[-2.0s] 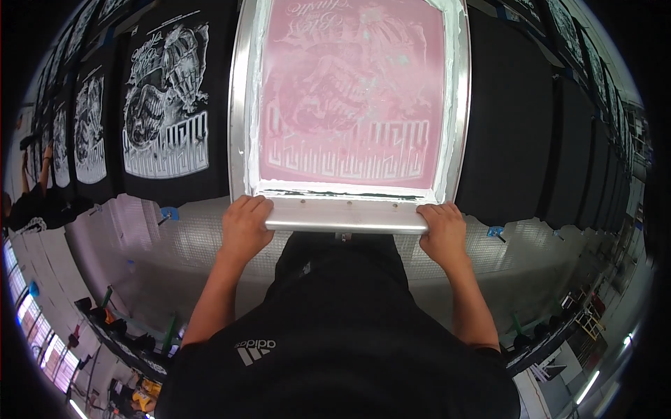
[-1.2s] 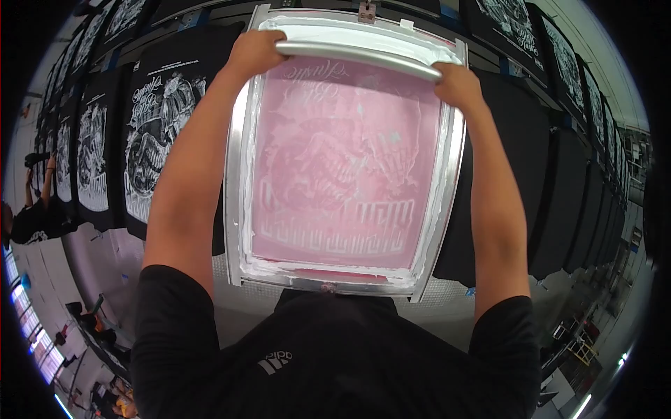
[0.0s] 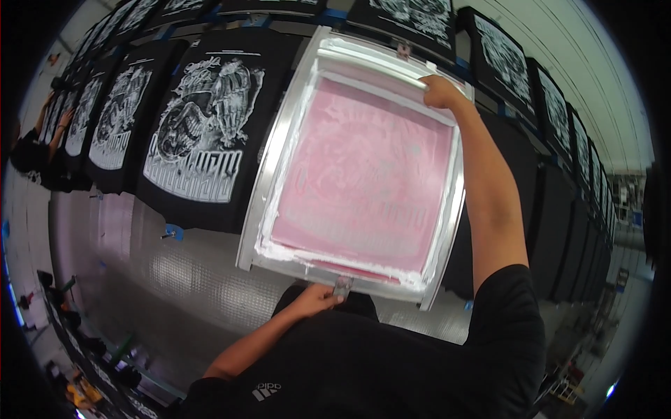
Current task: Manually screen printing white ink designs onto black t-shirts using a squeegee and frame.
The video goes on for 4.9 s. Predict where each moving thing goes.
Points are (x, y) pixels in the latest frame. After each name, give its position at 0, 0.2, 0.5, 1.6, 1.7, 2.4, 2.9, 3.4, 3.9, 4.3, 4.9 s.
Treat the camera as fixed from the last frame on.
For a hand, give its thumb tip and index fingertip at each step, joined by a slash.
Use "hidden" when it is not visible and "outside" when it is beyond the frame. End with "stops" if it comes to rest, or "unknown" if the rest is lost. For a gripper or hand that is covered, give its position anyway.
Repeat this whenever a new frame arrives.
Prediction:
aluminum screen printing frame with pink mesh: (364, 176) (368, 168) (368, 164) (449, 198) (476, 208) (485, 214) stops
long metal-handled squeegee: (390, 75) (376, 169) (344, 285) (442, 270) (467, 274) (485, 263) (483, 266) (488, 267) (485, 266) (496, 288) (521, 187)
left hand: (341, 299)/(338, 302) (342, 294)/(340, 299) (337, 293)/(334, 288) (341, 241)/(335, 232) (387, 251)/(379, 241) (419, 247)/(408, 242) (417, 247)/(407, 239) (407, 242)/(398, 236) (408, 242)/(398, 236) (467, 277)/(466, 261) (489, 169)/(490, 157)
right hand: (430, 99)/(419, 83) (421, 187)/(407, 169) (379, 297)/(373, 286) (497, 291)/(499, 281) (513, 294)/(516, 285) (523, 280)/(524, 272) (517, 280)/(518, 272) (515, 280)/(516, 270) (513, 279)/(513, 270) (518, 296)/(521, 287) (545, 211)/(544, 204)

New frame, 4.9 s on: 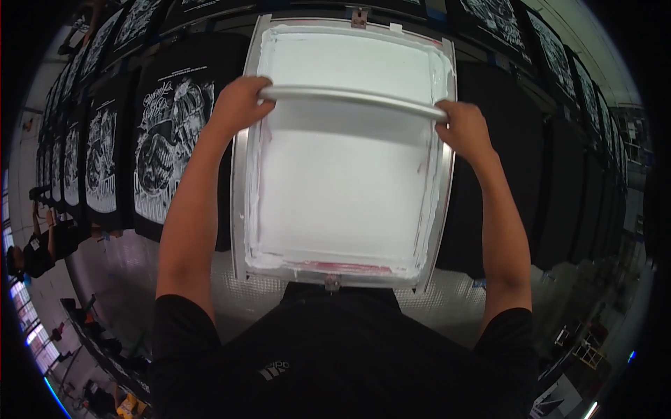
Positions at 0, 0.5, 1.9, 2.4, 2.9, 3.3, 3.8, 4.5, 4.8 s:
long metal-handled squeegee: (352, 103) (356, 91) (387, 181) (306, 176) (350, 176) (356, 68) (340, 233) (333, 264) (347, 123)
left hand: (268, 102)/(268, 87) (270, 99)/(273, 80) (363, 97)/(372, 95) (284, 258)/(268, 244) (304, 248)/(297, 233) (278, 69)/(283, 59) (253, 231)/(255, 216) (261, 259)/(266, 247) (270, 129)/(274, 112)
right hand: (445, 127)/(439, 116) (445, 105)/(439, 92) (388, 267)/(401, 258) (361, 91)/(340, 90) (417, 114)/(400, 105) (434, 86)/(428, 75) (440, 245)/(435, 230) (411, 273)/(405, 256) (433, 146)/(424, 132)

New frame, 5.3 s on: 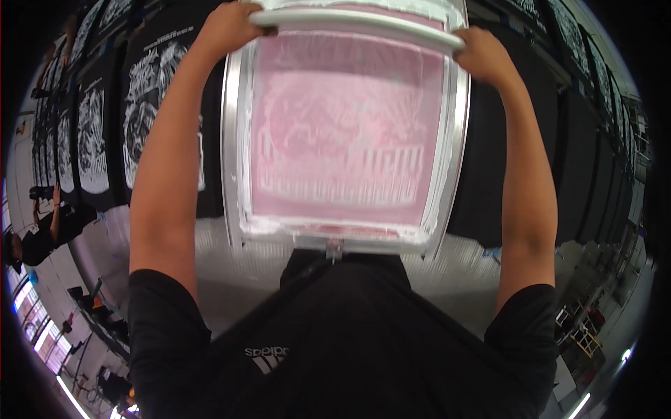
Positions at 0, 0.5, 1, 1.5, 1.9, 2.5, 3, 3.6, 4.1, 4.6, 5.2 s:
aluminum screen printing frame with pink mesh: (347, 110) (347, 110) (347, 110) (347, 110) (347, 110) (351, 110) (353, 94) (349, 102) stops
long metal-handled squeegee: (356, 25) (340, 238) (351, 57) outside outside (351, 116) (342, 221) (352, 16) (350, 109) (334, 238) (348, 75)
left hand: (270, 46)/(262, 28) (261, 245)/(264, 231) (266, 62)/(270, 45) outside (336, 265)/(337, 268) (339, 255)/(337, 264) (337, 255)/(337, 254) (305, 49)/(295, 25) (266, 122)/(273, 97) (257, 241)/(258, 229) (259, 84)/(265, 64)
right hand: (462, 61)/(451, 45) (423, 254)/(417, 235) (445, 85)/(436, 66) (454, 1)/outside outside (407, 129)/(388, 110) (391, 229)/(382, 217) (394, 18)/(384, 2) (440, 126)/(432, 113) (422, 254)/(415, 238) (445, 105)/(436, 84)

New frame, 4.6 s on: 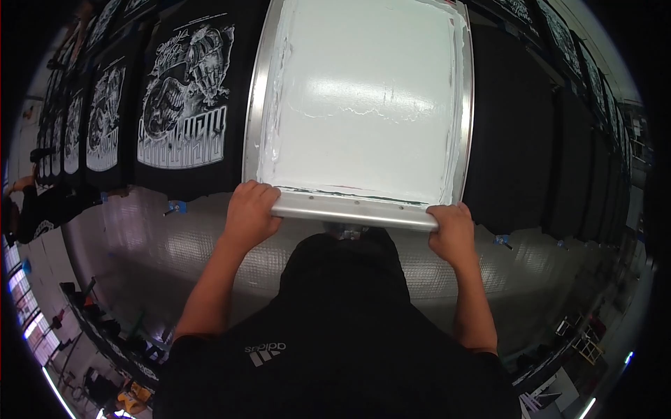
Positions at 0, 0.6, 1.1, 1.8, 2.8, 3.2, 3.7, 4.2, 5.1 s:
aluminum screen printing frame with pink mesh: (363, 96) (363, 96) (363, 96) (363, 96) (363, 96) (363, 102) (366, 96) (361, 90) (492, 134)
long metal-handled squeegee: (354, 209) (369, 63) (375, 40) (357, 191) outside outside (357, 216) (362, 187) (509, 208)
left hand: (273, 213)/(277, 197) (287, 66)/(294, 48) (295, 43)/(288, 32) (275, 192)/(282, 175) (347, 235)/(338, 242) (353, 246)/(348, 255) (355, 234)/(348, 242) (274, 215)/(272, 215) (432, 189)/(423, 180)
right hand: (439, 231)/(432, 213) (452, 93)/(444, 75) (467, 76)/(455, 60) (437, 212)/(432, 191) (444, 5)/outside (412, 10)/outside (397, 227)/(390, 220) (444, 207)/(450, 191) (553, 228)/(554, 219)

